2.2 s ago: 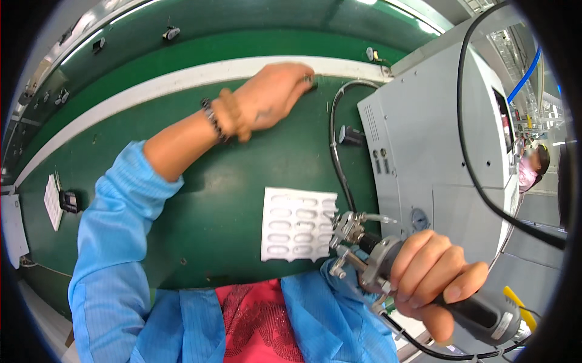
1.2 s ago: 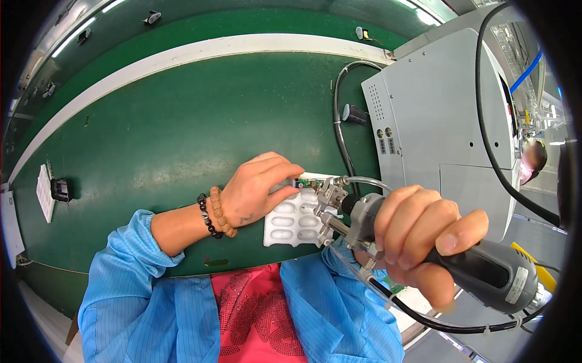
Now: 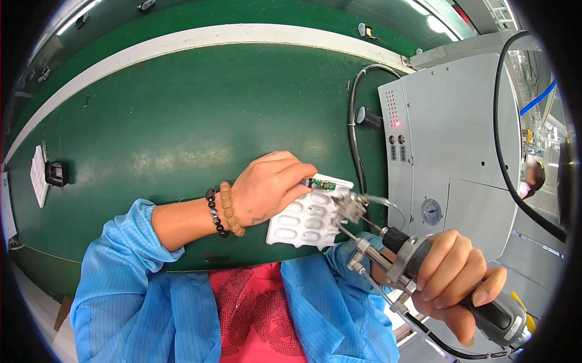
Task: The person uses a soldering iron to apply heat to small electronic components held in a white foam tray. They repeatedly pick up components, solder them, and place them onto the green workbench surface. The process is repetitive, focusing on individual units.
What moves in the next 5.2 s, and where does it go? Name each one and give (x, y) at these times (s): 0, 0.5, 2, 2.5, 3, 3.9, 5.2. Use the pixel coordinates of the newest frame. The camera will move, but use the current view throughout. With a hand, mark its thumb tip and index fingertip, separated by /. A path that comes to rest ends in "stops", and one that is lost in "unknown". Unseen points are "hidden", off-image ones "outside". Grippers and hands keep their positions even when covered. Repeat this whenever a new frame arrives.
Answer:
grey electric screwdriver with screw feeder: (436, 277) (446, 280) (448, 284) (445, 265) (425, 239) (440, 286) (453, 264)
small black component with green circuit board: (320, 184) (311, 86) (133, 16) stops
small black component with green circuit board: (365, 30) (365, 30) (354, 167) (330, 191) (319, 185) (323, 188) outside
small black component with green circuit board: hidden (425, 56) (425, 56) (425, 56) (425, 56) (425, 56) (383, 39)
left hand: (307, 192)/(312, 174) (294, 100)/(293, 85) (325, 174)/(338, 153) (306, 195)/(316, 177) (308, 197)/(316, 179) (307, 196)/(315, 180) (375, 43)/(373, 35)
right hand: (455, 346)/(475, 297) (453, 342)/(471, 296) (452, 348)/(476, 305) (448, 338)/(473, 276) (441, 320)/(458, 247) (447, 349)/(470, 306) (455, 326)/(471, 289)

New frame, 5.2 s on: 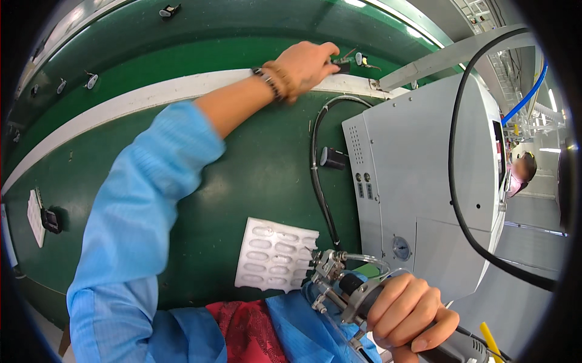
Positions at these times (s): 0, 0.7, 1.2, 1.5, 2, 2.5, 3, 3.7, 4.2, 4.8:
grey electric screwdriver with screw feeder: (400, 318) (390, 325) (357, 308) (351, 307) (359, 308) (389, 338) (389, 336) (391, 318) (384, 329) (360, 322)
white foam tray: (276, 256) (276, 256) (273, 259) (272, 260) (272, 260) (271, 256) (265, 241) (265, 241) (265, 241) (266, 253)
small black component with green circuit board: (340, 65) (285, 244) (277, 239) (275, 239) (278, 241) (277, 245) (233, 35) (174, 32) stops
small black component with green circuit board: (362, 60) (362, 60) (362, 60) (362, 60) (362, 60) (362, 60) (362, 60) (318, 76) (274, 243) (268, 240)
left hand: (333, 71)/(331, 61) (271, 240)/(277, 228) (270, 242)/(275, 228) (271, 243)/(277, 228) (272, 241)/(277, 227) (270, 236)/(274, 222) (234, 45)/(229, 36) (307, 77)/(310, 63) (258, 224)/(266, 209) (263, 237)/(269, 223)
right hand: outside/(418, 342) outside/(414, 343) outside/(382, 327) outside/(379, 323) outside/(389, 328) outside/(420, 354) outside/(406, 359) outside/(406, 344) outside/(405, 346) outside/(390, 340)

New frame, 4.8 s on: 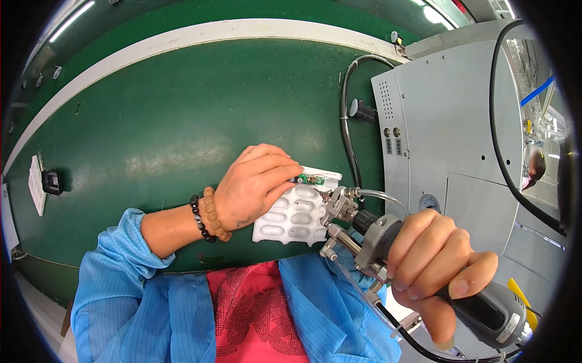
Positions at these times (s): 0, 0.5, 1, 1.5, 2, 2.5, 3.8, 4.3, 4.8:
grey electric screwdriver with screw feeder: (420, 268) (413, 249) (405, 232) (443, 288) (447, 295) (452, 270) (435, 270) (412, 249) (416, 244)
white foam tray: (294, 206) (292, 214) (290, 214) (295, 214) (303, 210) (303, 210) (301, 216) stops
small black component with green circuit board: (309, 180) (301, 182) (296, 181) (305, 184) outside outside stops
small black component with green circuit board: (396, 38) (396, 38) (396, 38) (396, 38) (396, 38) (371, 33) (312, 188) stops
left hand: (290, 189)/(299, 172) (289, 196)/(299, 179) (290, 198)/(299, 180) (291, 195)/(299, 177) (262, 17)/(259, 1) (362, 35)/(366, 28) (292, 195)/(303, 179) stops
right hand: (425, 338)/(451, 288) (422, 350)/(453, 272) (410, 342)/(445, 252) (455, 361)/(479, 318) (439, 356)/(465, 309) (451, 352)/(475, 307) (431, 349)/(465, 286) (418, 332)/(446, 262) (416, 327)/(444, 263)

